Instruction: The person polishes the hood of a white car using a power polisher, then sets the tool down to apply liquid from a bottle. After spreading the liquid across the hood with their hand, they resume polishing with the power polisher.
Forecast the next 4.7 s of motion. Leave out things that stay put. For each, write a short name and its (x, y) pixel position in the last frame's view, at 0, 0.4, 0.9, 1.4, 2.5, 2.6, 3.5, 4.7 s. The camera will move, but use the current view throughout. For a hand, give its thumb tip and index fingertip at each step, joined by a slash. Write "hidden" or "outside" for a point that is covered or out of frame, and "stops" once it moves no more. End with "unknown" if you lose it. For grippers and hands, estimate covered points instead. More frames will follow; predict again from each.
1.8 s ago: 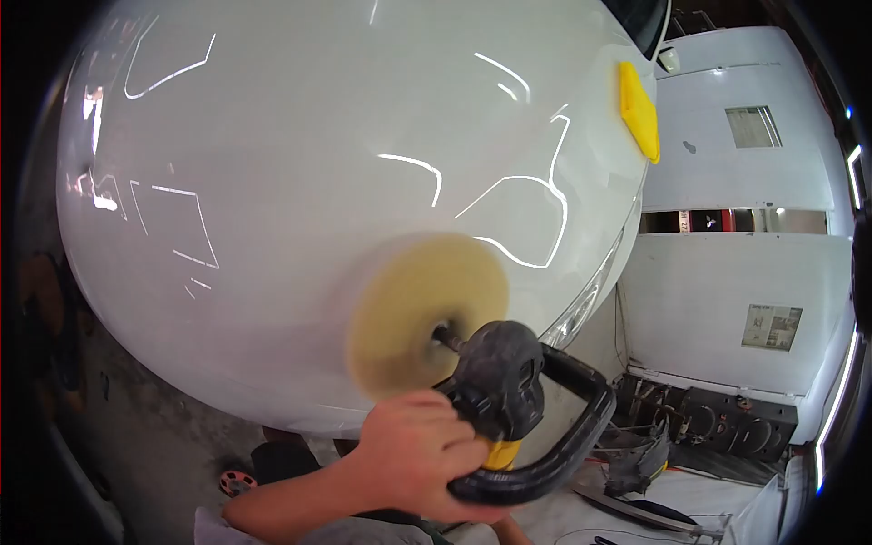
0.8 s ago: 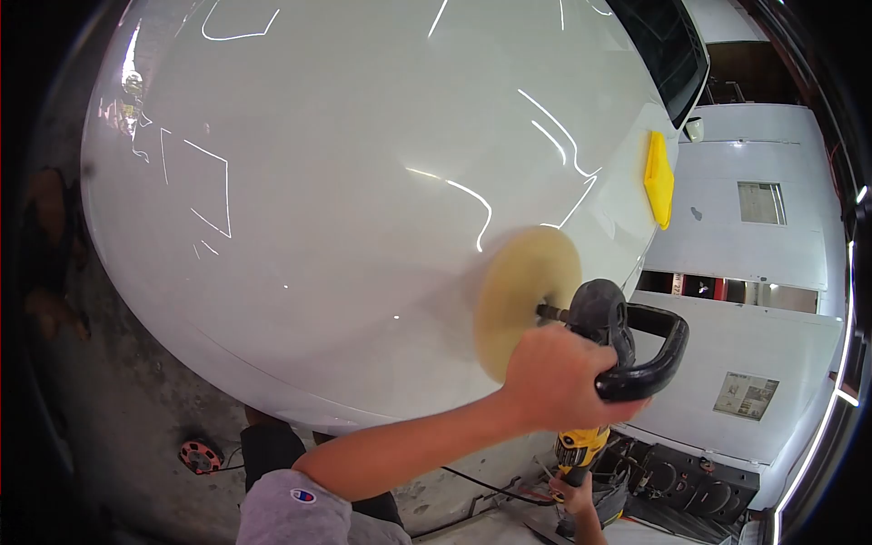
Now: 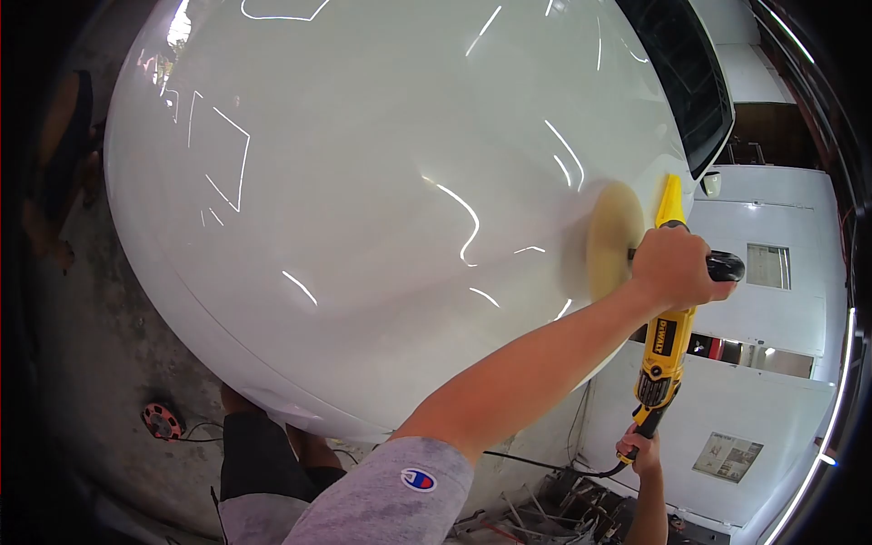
yellow and black power polisher: (665, 307) (586, 361) (551, 385) (518, 398) (499, 394) (446, 401) (273, 341) (353, 390)
left hand: (723, 289)/(689, 273) (635, 418)/(588, 394) (575, 463)/(537, 425) (515, 490)/(478, 446) (548, 436)/(518, 379) (456, 455)/(431, 400) (252, 427)/(283, 351) (554, 351)/(503, 294)
right hand: (627, 439)/(632, 436) (542, 483)/(545, 480) (484, 501)/(489, 498) (424, 505)/(431, 500) (376, 484)/(386, 483) (333, 476)/(342, 479) (144, 352)/(154, 350) (157, 378)/(173, 341)

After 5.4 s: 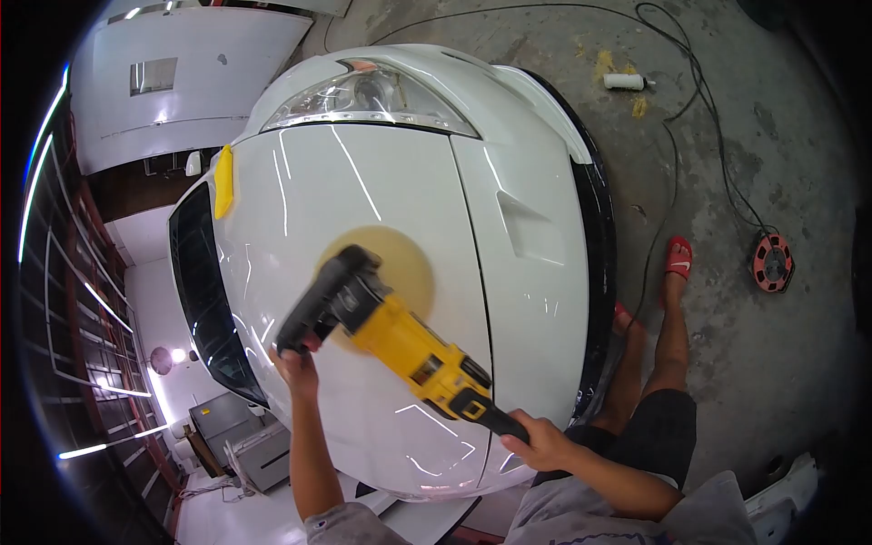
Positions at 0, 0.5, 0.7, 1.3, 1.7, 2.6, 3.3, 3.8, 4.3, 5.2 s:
yellow and black power polisher: (388, 331) (447, 291) (422, 198) (392, 272) (315, 254) (354, 160) (401, 317) (497, 414) outside hidden
left hand: (282, 358)/(304, 339) (346, 296)/(350, 290) (312, 159)/(326, 188) (267, 299)/(300, 294) (206, 293)/(239, 295) (223, 207)/(267, 211) (313, 369)/(335, 360) (421, 503)/(420, 488) unknown
right hand: (502, 439)/(505, 423) (555, 411)/(556, 405) (530, 329)/(535, 348) (518, 384)/(528, 375) (426, 309)/(455, 317) (486, 218)/(510, 236) (553, 384)/(565, 373) (673, 465)/(676, 434) unknown

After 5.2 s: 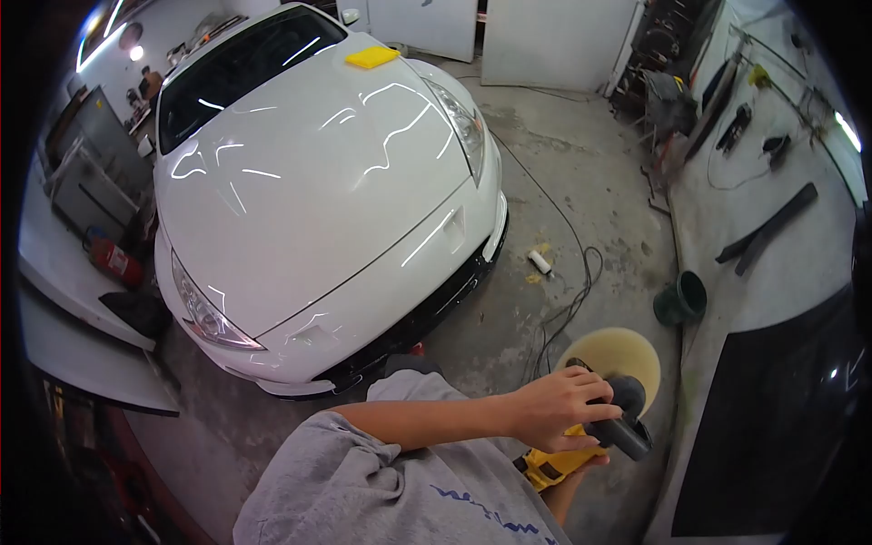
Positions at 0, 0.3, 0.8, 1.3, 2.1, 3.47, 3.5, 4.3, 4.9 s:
yellow and black power polisher: (593, 422) (576, 437) (557, 434) (559, 439) (591, 293) (559, 270) (557, 272) (526, 326) (535, 298)
white squeeze bottle with black cap: (541, 263) (541, 263) (541, 263) (541, 263) (541, 263) (518, 270) (515, 272) (494, 313) (533, 302)
left hand: (591, 441)/(613, 415) (574, 446)/(598, 423) (560, 442)/(578, 423) (536, 444)/(546, 433) (549, 317)/(557, 309) (523, 275)/(518, 268) (521, 278)/(515, 271) (497, 318)/(494, 307) (527, 307)/(527, 289)

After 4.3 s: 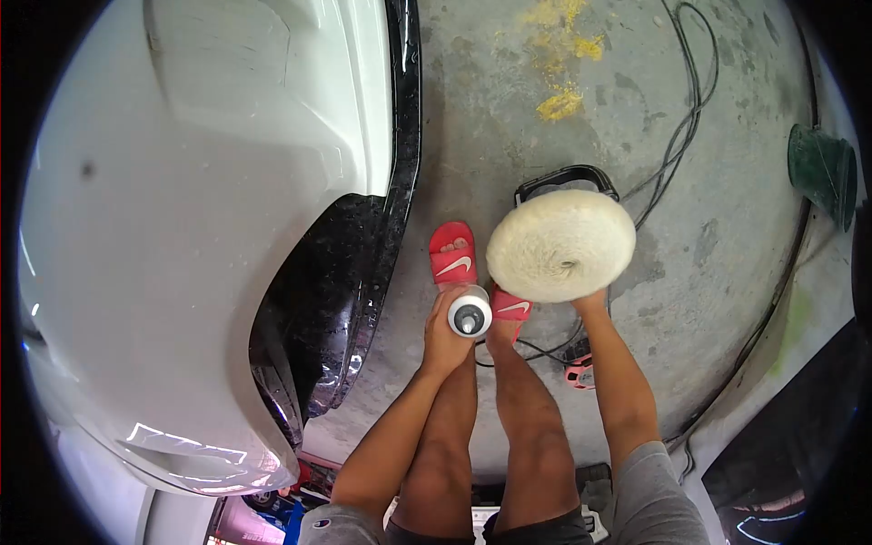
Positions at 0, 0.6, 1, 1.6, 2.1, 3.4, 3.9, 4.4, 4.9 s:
yellow and black power polisher: (564, 259) (581, 280) stops
white squeeze bottle with black cap: (469, 315) outside outside outside hidden hidden hidden outside outside
left hand: (480, 322)/(467, 290) outside outside outside unknown
right hand: (562, 273)/(576, 248) outside outside outside outside unknown

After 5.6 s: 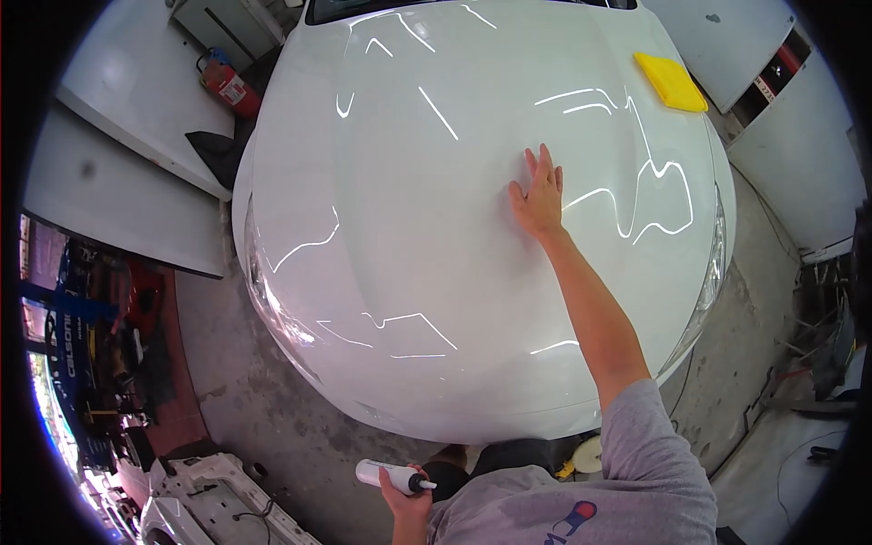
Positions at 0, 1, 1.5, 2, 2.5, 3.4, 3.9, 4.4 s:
white squeeze bottle with black cap: (390, 477) (376, 462) (416, 418) (454, 420) (395, 397) (365, 457) (373, 449) hidden
left hand: (377, 468)/(403, 467) (368, 455)/(390, 449) (447, 426)/(425, 397) (493, 436)/(472, 392) (382, 389)/(406, 375) (349, 447)/(370, 438) (357, 441)/(380, 431) unknown
right hand: (519, 185)/(542, 147) (526, 371)/(516, 348) (534, 433)/(507, 418) (564, 421)/(535, 412) (599, 311)/(586, 285) (592, 261)/(588, 227) (568, 351)/(559, 325) (519, 372)/(502, 350)

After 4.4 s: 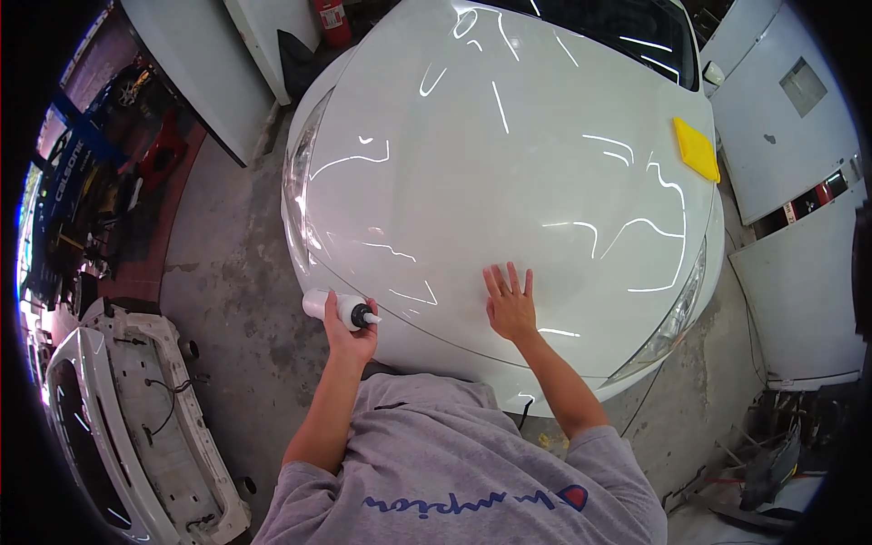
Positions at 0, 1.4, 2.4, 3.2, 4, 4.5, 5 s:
white squeeze bottle with black cap: hidden (412, 234) (363, 287) (357, 280) (392, 237) (383, 236) (346, 290)
right hand: (494, 301)/(490, 271) (497, 305)/(480, 288) (565, 183)/(580, 155) (528, 251)/(525, 221) (494, 301)/(469, 288) (519, 284)/(496, 270) (581, 181)/(588, 159)

